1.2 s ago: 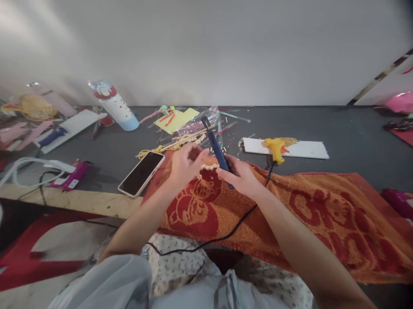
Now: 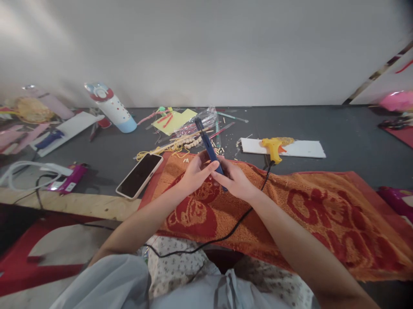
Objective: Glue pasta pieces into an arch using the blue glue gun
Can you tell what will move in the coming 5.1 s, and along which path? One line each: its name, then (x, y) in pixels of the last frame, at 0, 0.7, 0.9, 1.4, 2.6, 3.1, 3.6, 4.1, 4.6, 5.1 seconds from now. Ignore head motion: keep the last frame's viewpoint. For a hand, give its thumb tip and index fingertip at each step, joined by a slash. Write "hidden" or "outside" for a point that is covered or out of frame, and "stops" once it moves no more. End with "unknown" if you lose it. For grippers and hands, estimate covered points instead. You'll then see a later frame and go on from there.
left hand: (218, 162)/(217, 154) (187, 146)/(191, 140) (188, 147)/(191, 141) (183, 149)/(192, 142) (186, 149)/(193, 151) (193, 146)/(191, 143) (219, 162)/(221, 160) (219, 162)/(219, 161) (192, 145)/(193, 142) (186, 149)/(189, 151)
right hand: (209, 172)/(206, 162) (212, 176)/(210, 164) (212, 178)/(209, 164) (214, 176)/(214, 164) (215, 173)/(214, 167) (213, 170)/(214, 164) (210, 174)/(208, 162) (210, 174)/(209, 165) (211, 170)/(213, 166) (210, 176)/(209, 169)

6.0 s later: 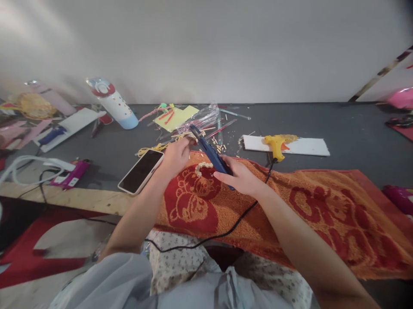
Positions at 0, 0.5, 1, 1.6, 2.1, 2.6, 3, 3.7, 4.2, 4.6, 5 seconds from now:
blue-handled cutting pliers: (210, 154) (209, 155) (210, 156) (211, 158) (212, 159) (214, 156) (225, 144) (231, 141) (229, 144) stops
left hand: (187, 145)/(194, 147) (185, 148)/(185, 156) (187, 146)/(192, 149) (185, 147)/(190, 150) (185, 149)/(190, 152) (186, 145)/(191, 147) (189, 140)/(192, 139) (190, 143)/(189, 148) (189, 146)/(188, 145) (191, 142)/(190, 142) (187, 141)/(189, 145)
right hand: (213, 173)/(212, 162) (212, 175)/(211, 163) (212, 173)/(211, 166) (214, 174)/(217, 173) (216, 176)/(221, 177) (216, 172)/(215, 163) (223, 161)/(227, 162) (227, 154)/(232, 160) (225, 155)/(231, 164) stops

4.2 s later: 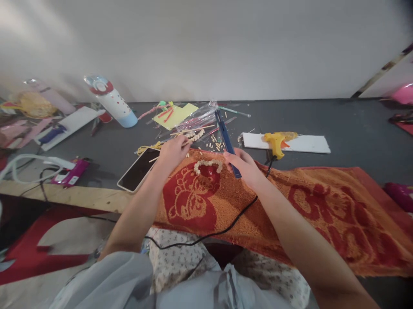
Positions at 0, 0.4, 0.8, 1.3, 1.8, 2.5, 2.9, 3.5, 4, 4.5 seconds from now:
blue-handled cutting pliers: (227, 142) (226, 143) (225, 143) (223, 144) (222, 144) (222, 146) (222, 145) (207, 154) stops
thin wooden stick: (155, 159) (155, 159) (153, 161) (154, 160) (143, 163) (149, 161) hidden hidden hidden hidden
left hand: (188, 144)/(187, 143) (190, 140)/(188, 140) (185, 139)/(187, 143) (187, 140)/(187, 143) (183, 158)/(181, 156) (184, 153)/(188, 154) (179, 138)/(181, 139) (180, 129)/(176, 132) (190, 137)/(184, 136) (188, 138)/(186, 136)
right hand: (223, 153)/(230, 161) (222, 153)/(227, 162) (221, 154)/(228, 162) (219, 155)/(228, 162) (219, 156)/(226, 162) (218, 157)/(227, 163) (219, 157)/(225, 163) (206, 175)/(206, 162) (206, 176)/(205, 160) (205, 172)/(205, 163)

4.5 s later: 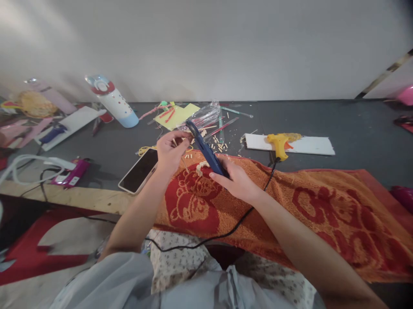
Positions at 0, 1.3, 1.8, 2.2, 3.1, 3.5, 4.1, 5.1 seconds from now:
blue-handled cutting pliers: (208, 154) (229, 140) (226, 141) stops
left hand: (191, 139)/(188, 137) (180, 157)/(185, 157) (182, 156)/(188, 153) (184, 157)/(187, 154) (184, 157)/(188, 154) (186, 158)/(189, 155) (187, 158)/(190, 155) (186, 149)/(186, 138)
right hand: (208, 174)/(208, 164) (224, 154)/(230, 158) (221, 156)/(228, 160) (221, 157)/(231, 163) stops

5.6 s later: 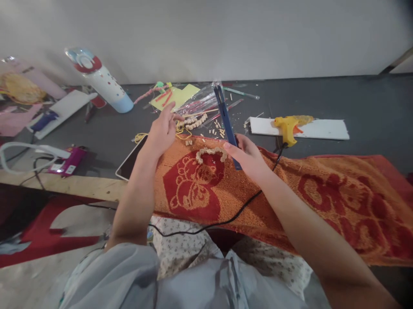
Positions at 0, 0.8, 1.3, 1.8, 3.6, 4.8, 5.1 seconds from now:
blue-handled cutting pliers: (226, 124) (227, 125) (225, 128) (226, 126) (227, 126) (225, 128) (213, 137)
thin wooden stick: hidden (171, 136) (166, 146) (178, 144) (180, 167) (181, 136) (175, 137)
left hand: (174, 121)/(178, 104) (178, 117)/(186, 113) (183, 120)/(181, 129) (179, 122)/(177, 131) (187, 147)/(186, 148) (182, 120)/(180, 120) (182, 116)/(177, 119)
right hand: (221, 143)/(231, 148) (221, 143)/(228, 147) (220, 144)/(227, 147) (221, 144)/(227, 146) (221, 143)/(233, 147) (222, 146)/(226, 144) (214, 159)/(218, 147)

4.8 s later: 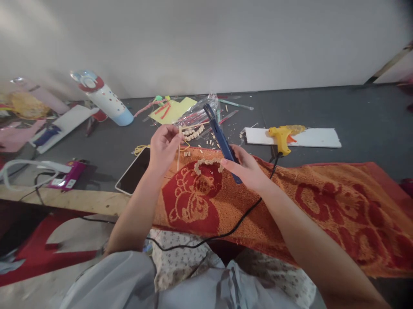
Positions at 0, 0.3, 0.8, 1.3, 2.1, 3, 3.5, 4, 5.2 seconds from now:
blue-handled cutting pliers: (221, 142) (210, 150) (205, 154) (207, 152) (209, 154) (209, 153) (209, 153) (210, 147) (206, 144)
thin wooden stick: (179, 149) (174, 151) hidden hidden hidden hidden (177, 145) (185, 138) (176, 136)
left hand: (180, 135)/(178, 134) (180, 132)/(175, 134) (183, 137)/(179, 137) (191, 136)/(185, 136) (188, 139)/(171, 138) (189, 137)/(186, 146) (193, 140)/(189, 146) (191, 140)/(188, 141) (215, 159)/(215, 149)
right hand: (218, 160)/(223, 156) (211, 172)/(215, 159) (208, 178)/(212, 157) (211, 174)/(214, 157) (216, 172)/(212, 155) (215, 168)/(210, 156) (215, 170)/(209, 156) (216, 164)/(214, 155) (212, 168)/(204, 152)

